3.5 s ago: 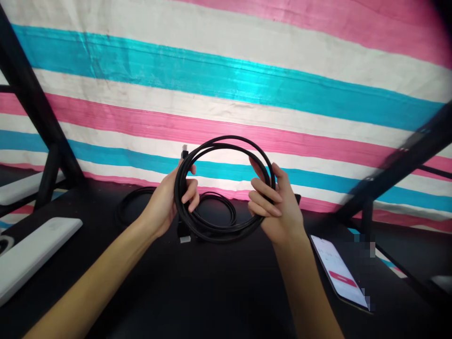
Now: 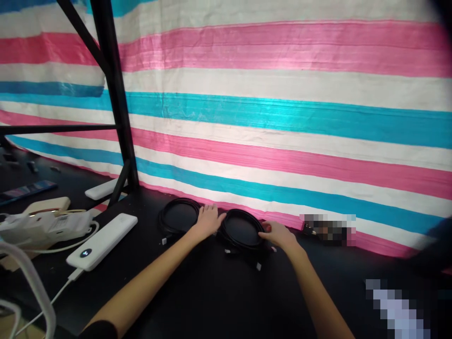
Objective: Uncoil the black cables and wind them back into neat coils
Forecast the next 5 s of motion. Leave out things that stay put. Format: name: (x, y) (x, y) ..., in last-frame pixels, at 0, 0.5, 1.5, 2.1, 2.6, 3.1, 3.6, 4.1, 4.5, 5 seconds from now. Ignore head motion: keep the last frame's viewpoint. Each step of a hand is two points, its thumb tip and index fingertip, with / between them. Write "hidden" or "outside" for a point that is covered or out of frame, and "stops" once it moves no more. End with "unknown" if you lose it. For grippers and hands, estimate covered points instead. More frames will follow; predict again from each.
black cable with silver plugs: (242, 231) (244, 229) (261, 246) stops
black cable with silver plugs: (179, 218) (175, 217) (210, 188) (275, 221) (238, 205) (225, 199) (267, 202) (245, 214) (274, 226) (262, 219)
left hand: (224, 214)/(215, 205) (205, 214)/(200, 207) (230, 180)/(225, 173) (263, 244)/(274, 255) (178, 169)/(168, 154) (149, 156)/(147, 150) (157, 167)/(150, 161) (169, 153)/(165, 146) (235, 195)/(238, 171) (243, 204)/(246, 188)
right hand: (261, 233)/(261, 226) (253, 221)/(253, 217) (261, 208)/(256, 200) (260, 195)/(256, 196) (296, 186)/(285, 181) (301, 182)/(285, 178) (437, 180)/(398, 187) (308, 179)/(295, 187) (292, 185)/(275, 194) (249, 216)/(247, 183)

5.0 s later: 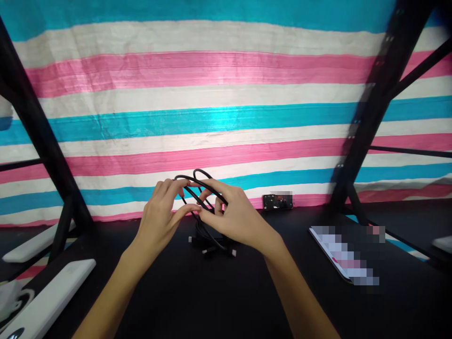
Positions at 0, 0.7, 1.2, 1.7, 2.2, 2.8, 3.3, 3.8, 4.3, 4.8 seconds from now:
black cable with silver plugs: (203, 204) (193, 209) (208, 225) (216, 180) (206, 180) (199, 189) (198, 202) (200, 211) (203, 224) (209, 229)
left hand: (194, 199)/(194, 185) (173, 182)/(172, 187) (189, 194)/(168, 210) (189, 189)/(180, 186) (183, 187)/(171, 190) (180, 186)/(161, 210) (185, 195)/(158, 220) (187, 196)/(162, 221) (191, 200)/(164, 220) (182, 182)/(168, 214)
right hand: (197, 207)/(189, 180) (211, 181)/(213, 163) (210, 178)/(207, 177) (252, 157)/(257, 180) (246, 174)/(245, 181) (234, 163)/(235, 152) (219, 172)/(217, 161) (222, 180)/(212, 161) (198, 195)/(197, 183) (212, 180)/(202, 190)

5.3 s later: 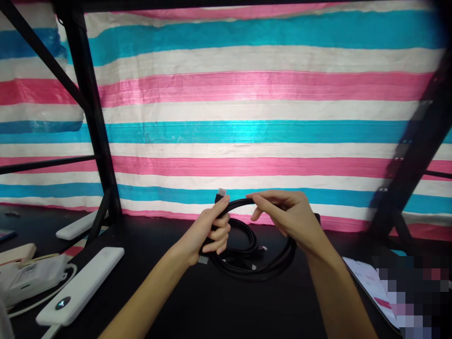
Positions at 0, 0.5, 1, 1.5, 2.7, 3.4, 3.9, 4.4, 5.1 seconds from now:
black cable with silver plugs: (251, 238) (232, 220) (235, 201) (239, 214) (231, 225) (231, 225) (232, 225) (235, 232) (236, 239)
left hand: (229, 195)/(211, 223) (197, 177)/(184, 208) (198, 177)/(197, 206) (206, 180)/(203, 209) (209, 182)/(197, 210) (225, 199)/(203, 215) (215, 201)/(208, 218) (221, 228)/(217, 242) (235, 213)/(221, 247)
right hand: (253, 196)/(247, 198) (248, 189)/(237, 182) (267, 175)/(265, 190) (260, 179)/(256, 183) (247, 193)/(241, 184) (246, 189)/(244, 195) (249, 217)/(243, 215) (246, 221)/(251, 215) (234, 198)/(234, 223)

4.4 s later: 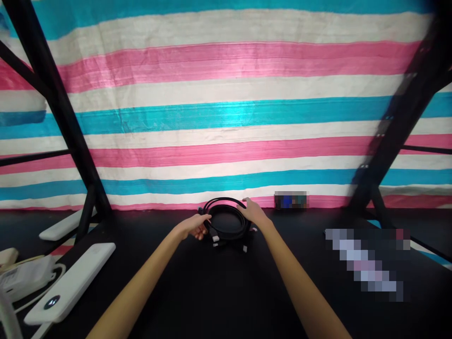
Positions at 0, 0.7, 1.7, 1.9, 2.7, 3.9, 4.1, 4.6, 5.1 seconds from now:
left hand: (212, 215)/(208, 229) (219, 198)/(207, 233) (196, 209)/(193, 215) (184, 222)/(182, 221) (181, 242)/(177, 230) (179, 235)/(177, 230) (179, 235)/(177, 230) (182, 241)/(177, 230) (180, 235)/(178, 230)
right hand: (237, 206)/(242, 201) (217, 183)/(220, 208) (251, 205)/(251, 211) (251, 220)/(251, 224) (251, 227)/(248, 225) (247, 230)/(248, 224) stops

